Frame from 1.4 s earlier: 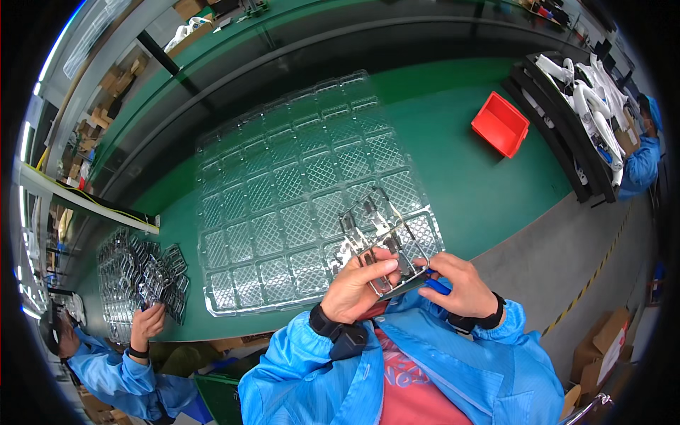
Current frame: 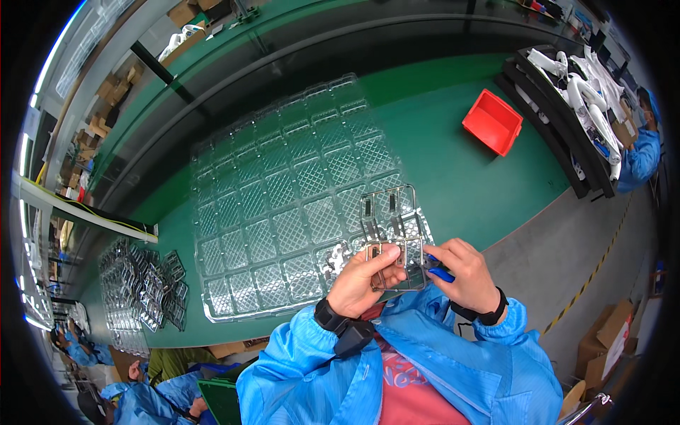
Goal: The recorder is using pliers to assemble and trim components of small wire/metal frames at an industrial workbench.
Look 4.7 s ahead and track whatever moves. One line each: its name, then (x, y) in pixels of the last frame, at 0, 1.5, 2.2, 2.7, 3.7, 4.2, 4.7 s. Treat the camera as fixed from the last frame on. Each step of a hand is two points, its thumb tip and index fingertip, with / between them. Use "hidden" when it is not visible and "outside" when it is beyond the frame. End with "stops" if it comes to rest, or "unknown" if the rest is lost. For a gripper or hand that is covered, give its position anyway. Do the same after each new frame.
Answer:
blue-handled cutting pliers: (439, 272) (517, 257) (454, 291) (421, 307) (522, 337) hidden hidden
metal frame with small parts: (393, 237) (379, 257) (415, 324) (385, 344) (508, 323) hidden hidden
left hand: (390, 248)/(396, 250) (362, 240)/(375, 242) (404, 330)/(409, 325) (374, 349)/(379, 343) (427, 238)/(423, 239) (385, 208)/(381, 206) (399, 195)/(392, 193)
right hand: (436, 275)/(428, 250) (511, 259)/(521, 242) (449, 294)/(453, 289) (412, 319)/(412, 306) (515, 331)/(515, 329) outside unknown

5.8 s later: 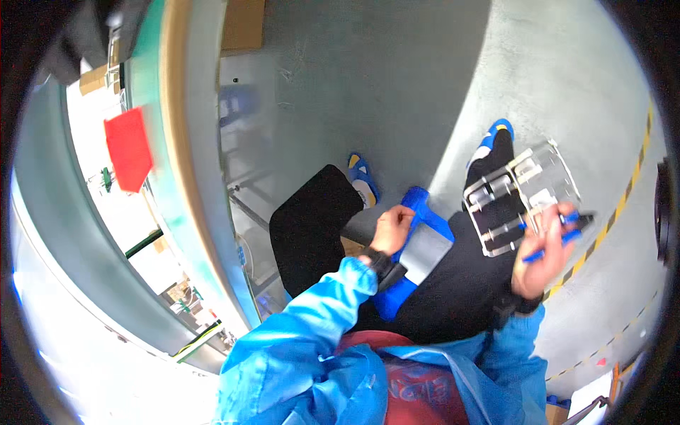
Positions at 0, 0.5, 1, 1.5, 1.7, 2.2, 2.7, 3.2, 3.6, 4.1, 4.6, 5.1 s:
blue-handled cutting pliers: (563, 231) (553, 219) (417, 388) (286, 384) (236, 313) (174, 248) (159, 273) (200, 250) (204, 281) (175, 299) (179, 310) (175, 295)
metal frame with small parts: (521, 197) (510, 197) (382, 361) (278, 341) (245, 282) (206, 237) (194, 254) (237, 234) (228, 248) (209, 265) (206, 274) (207, 262)
left hand: (410, 216)/(411, 214) (293, 351)/(286, 343) (231, 325)/(225, 323) (298, 368)/(300, 364) (358, 350)/(362, 347) (343, 347)/(347, 339) (397, 301)/(398, 296) (403, 306)/(405, 299) (351, 370)/(353, 358) (273, 380)/(265, 369) (268, 373)/(262, 363) (261, 365)/(264, 350)
right hand: (555, 219)/(560, 206) (543, 205)/(547, 190) (401, 382)/(405, 373) (277, 368)/(275, 353) (239, 304)/(227, 277) (194, 255)/(193, 236) (163, 275)/(156, 246) (207, 259)/(200, 215) (202, 273)/(193, 241) (184, 289)/(173, 265) (183, 299)/(173, 277) (179, 286)/(171, 258)

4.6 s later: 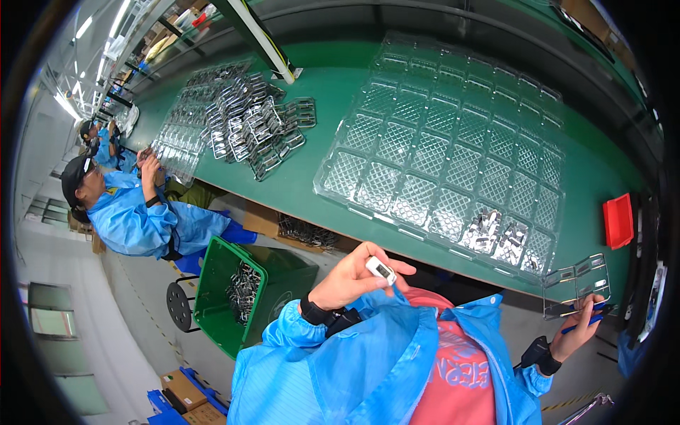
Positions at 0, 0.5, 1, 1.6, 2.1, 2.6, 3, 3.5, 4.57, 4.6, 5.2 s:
blue-handled cutting pliers: (592, 314) (594, 312) (593, 308) (584, 318) (571, 280) (558, 259) (532, 289) (537, 291) (546, 289) stops
metal frame with small parts: (576, 286) (577, 284) (577, 281) (568, 290) (530, 274) (513, 251) (523, 263) (528, 271) (530, 265) (530, 264) (532, 280)
left hand: (386, 280)/(391, 258) (369, 247)/(399, 244) (369, 261)/(394, 261) (360, 287)/(358, 281) (430, 264)/(438, 249) (513, 248)/(512, 252) (530, 247)/(527, 252) (536, 258)/(532, 263) (534, 241)/(537, 246) (535, 243)/(537, 247) (542, 252)/(538, 260)
right hand: (590, 305)/(594, 293) (592, 302)/(595, 288) (593, 300)/(596, 286) (580, 311)/(584, 302) (560, 286)/(559, 267) (545, 265)/(545, 242) (522, 287)/(538, 261) (527, 289)/(545, 260) (540, 289)/(557, 269) (540, 289)/(557, 268) (537, 287)/(556, 262)

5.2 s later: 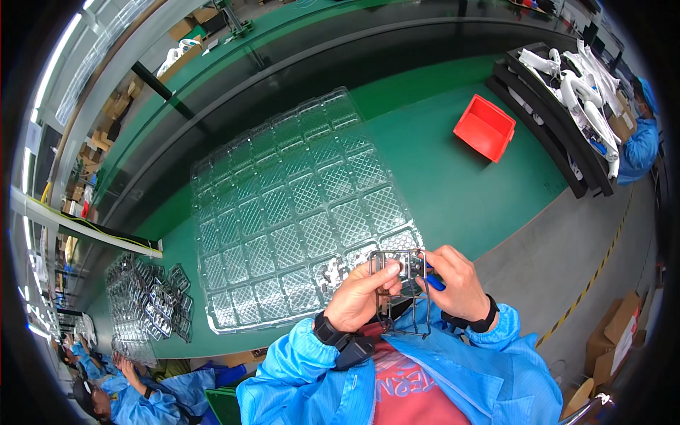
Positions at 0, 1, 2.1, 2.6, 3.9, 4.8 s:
blue-handled cutting pliers: (430, 278) (434, 264) (421, 284) (424, 268) (432, 283) (430, 280)
metal frame with small parts: (401, 291) (410, 282) (426, 303) (429, 281) (430, 281) (422, 258)
left hand: (392, 262)/(395, 269) (389, 255)/(398, 263) (392, 278)/(398, 283) (394, 262)/(401, 269) (397, 270)/(404, 272) (396, 258)/(401, 259)
right hand: (426, 282)/(422, 251) (432, 268)/(430, 245) (419, 288)/(413, 263) (428, 274)/(427, 251) (431, 290)/(424, 263) (429, 285)/(425, 262)

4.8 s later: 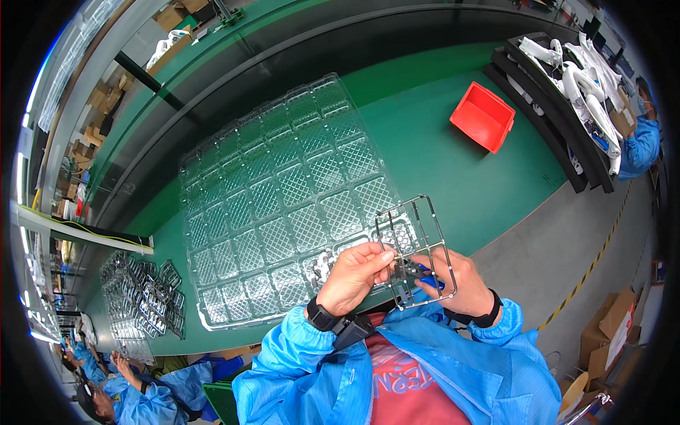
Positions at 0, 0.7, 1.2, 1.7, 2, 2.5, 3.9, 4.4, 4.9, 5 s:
blue-handled cutting pliers: (424, 276) (424, 282) (423, 277) (426, 284) (423, 290) (424, 287) (374, 286) (343, 302) (338, 292) (334, 292)
metal frame with small parts: (415, 253) (417, 257) (416, 249) (405, 233) (408, 240) (419, 242) (222, 395) hidden hidden hidden
left hand: (388, 253)/(393, 254) (388, 265)/(394, 267) (394, 267)/(396, 272) (382, 249)/(389, 259) (383, 254)/(390, 265) (393, 277)/(394, 280) (246, 411)/(241, 404) (196, 364)/(187, 365) (177, 306)/(150, 292) (169, 310)/(141, 298)
right hand: (423, 281)/(418, 258) (421, 286)/(417, 263) (428, 277)/(421, 259) (424, 286)/(415, 262) (420, 293)/(409, 269) (423, 288)/(414, 266) (372, 303)/(352, 265) (346, 315)/(322, 287) (340, 308)/(321, 278) (336, 307)/(317, 276)

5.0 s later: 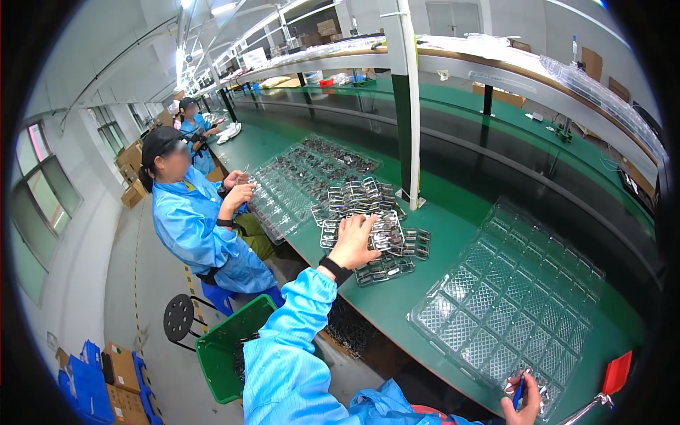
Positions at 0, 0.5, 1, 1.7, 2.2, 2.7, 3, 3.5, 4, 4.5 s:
blue-handled cutting pliers: (518, 391) (528, 398) (544, 418) (537, 420) (538, 422) (541, 424) (544, 422) (542, 422) (542, 422) outside
metal frame with small parts: (373, 234) (447, 317) (553, 369) (572, 371) (573, 377) (568, 382) (570, 385) (570, 387) (566, 389) (561, 397)
left hand: (377, 252)/(373, 215) (446, 321)/(460, 308) (533, 385)/(537, 378) (546, 390)/(545, 389) (548, 393)/(548, 397) (551, 381)/(549, 388) (551, 392)/(549, 395) (551, 392)/(549, 397) stops
right hand: (506, 399)/(523, 373) (516, 407)/(538, 378) (534, 423)/(554, 400) (529, 422)/(548, 403) (530, 424)/(549, 405) outside/(555, 408) (539, 423)/(559, 405) (536, 422)/(556, 404) (536, 423)/(554, 406) outside/(552, 412)

